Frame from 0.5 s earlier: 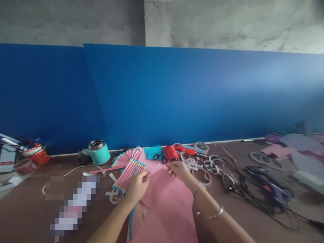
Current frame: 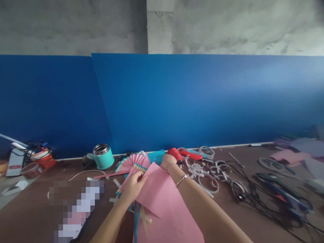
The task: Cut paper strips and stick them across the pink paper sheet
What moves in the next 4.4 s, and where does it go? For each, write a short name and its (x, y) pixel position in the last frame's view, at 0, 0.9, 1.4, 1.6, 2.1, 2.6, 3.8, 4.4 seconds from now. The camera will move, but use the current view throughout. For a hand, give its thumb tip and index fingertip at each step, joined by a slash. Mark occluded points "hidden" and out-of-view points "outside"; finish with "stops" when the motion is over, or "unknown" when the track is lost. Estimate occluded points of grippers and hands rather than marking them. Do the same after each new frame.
large pink paper sheet: (166, 202) (167, 209) (169, 211) (169, 212) (169, 212) (168, 211) (171, 223) (172, 229)
black-handled scissors: (165, 166) (169, 176) (173, 182) (173, 182) (173, 183) (172, 175) (166, 169) (166, 169)
left hand: (147, 176)/(146, 180) (149, 180)/(149, 182) (150, 182)/(150, 184) (150, 182)/(150, 184) (150, 182)/(150, 184) (153, 187)/(151, 190) (153, 192)/(159, 185) (154, 215)/(163, 206)
right hand: (159, 161)/(162, 159) (169, 185)/(164, 181) (171, 188)/(165, 185) (171, 188)/(165, 185) (173, 189)/(166, 187) (170, 181)/(170, 176) (202, 176)/(204, 179) (197, 166)/(197, 171)

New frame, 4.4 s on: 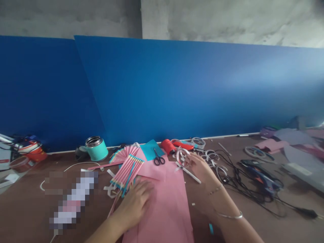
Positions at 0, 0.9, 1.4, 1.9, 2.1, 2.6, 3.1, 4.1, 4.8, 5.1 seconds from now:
white tape strip: (185, 155) (167, 166) (164, 166) (162, 165) (162, 169) (159, 168) (157, 169) stops
left hand: (147, 199)/(155, 191) (158, 199)/(162, 183) (153, 165)/(154, 167) (159, 171)/(162, 171) (154, 166)/(155, 169) (150, 166)/(148, 166) (145, 168)/(144, 169) stops
right hand: (187, 155)/(187, 159) (168, 172)/(164, 171) (164, 174)/(162, 178) (161, 174)/(160, 180) (164, 172)/(169, 180) (169, 169)/(164, 172) (170, 170)/(166, 174) (171, 171)/(167, 176) (173, 171)/(166, 172) (173, 171)/(167, 172)

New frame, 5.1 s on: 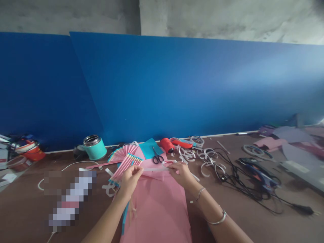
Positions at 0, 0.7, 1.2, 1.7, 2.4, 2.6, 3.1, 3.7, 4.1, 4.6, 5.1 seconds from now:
large pink paper sheet: (158, 209) (158, 209) (159, 208) (166, 214) (156, 209) (156, 209) (161, 210) (158, 212) stops
white tape strip: (155, 169) (156, 168) (172, 149) (173, 150) (162, 171) (162, 162) (163, 165) (157, 176) (152, 174) (152, 184) (155, 185)
left hand: (143, 169)/(142, 170) (143, 169)/(143, 170) (149, 185)/(152, 177) (145, 189)/(143, 196) (142, 163)/(144, 161) (152, 177)/(151, 167) (163, 219)/(162, 194) (146, 171)/(145, 171) (135, 173)/(133, 168) (128, 185)/(128, 179) (128, 186)/(130, 181)
right hand: (171, 169)/(165, 171) (171, 168)/(166, 167) (182, 159)/(179, 158) (181, 159)/(179, 159) (170, 173)/(169, 174) (173, 168)/(173, 169) (173, 170)/(172, 171) (171, 178)/(169, 180) (172, 174)/(164, 168) (179, 179)/(175, 182) (185, 183)/(187, 189)

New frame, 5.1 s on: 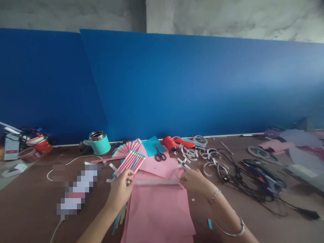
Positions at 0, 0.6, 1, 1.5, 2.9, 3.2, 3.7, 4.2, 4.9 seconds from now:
white tape strip: (157, 182) (157, 182) (157, 182) (156, 177) (150, 162) (154, 160) (160, 162) (154, 165) (148, 172)
left hand: (131, 181)/(133, 177) (130, 181)/(133, 178) (130, 181)/(132, 178) (130, 178)/(131, 176) (135, 157)/(138, 155) (138, 156)/(139, 151) (147, 156)/(147, 152) (129, 163)/(130, 159) (134, 175)/(134, 171)
right hand: (187, 181)/(189, 187) (187, 182)/(188, 186) (187, 182)/(189, 185) (184, 173)/(185, 182) (178, 152)/(166, 154) (169, 159)/(159, 168) (163, 168)/(157, 169) (175, 165)/(176, 169) (175, 164)/(173, 161)

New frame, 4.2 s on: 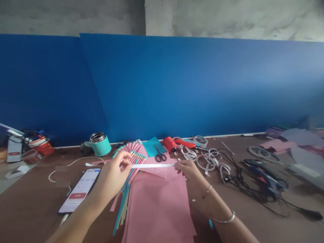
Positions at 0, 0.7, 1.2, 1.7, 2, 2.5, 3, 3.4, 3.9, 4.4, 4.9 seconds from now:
white tape strip: (154, 165) (148, 172) (155, 163) (154, 166) (154, 179) (156, 185) stops
left hand: (130, 163)/(130, 160) (134, 175)/(134, 172) (139, 159)/(139, 155) (134, 162)/(134, 156) (130, 177)/(131, 170) (131, 185)/(134, 179) stops
right hand: (175, 165)/(176, 170) (175, 164)/(173, 161) (164, 166)/(160, 168) unknown

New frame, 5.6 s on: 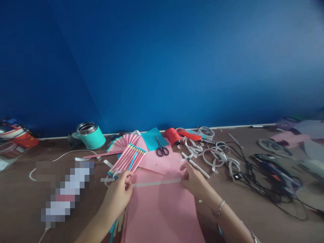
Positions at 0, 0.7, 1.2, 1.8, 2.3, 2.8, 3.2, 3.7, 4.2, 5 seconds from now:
white tape strip: (156, 183) (157, 183) (157, 183) (157, 183) (159, 183) (162, 182) (162, 182) (158, 174) (155, 172) (157, 167)
left hand: (127, 185)/(133, 178) (128, 186)/(133, 178) (128, 185)/(133, 178) (127, 185)/(133, 179) (128, 184)/(132, 181) (151, 206)/(156, 189) (157, 216)/(159, 189) (142, 187)/(134, 166) (140, 177)/(141, 173) (141, 168)/(142, 170)
right hand: (187, 183)/(181, 172) (187, 183)/(181, 172) (188, 183)/(181, 173) (188, 183)/(181, 174) (186, 180)/(187, 172) (189, 174)/(188, 177) (181, 183)/(180, 180) (180, 175)/(183, 177) (175, 172)/(179, 174) (176, 169)/(177, 172)

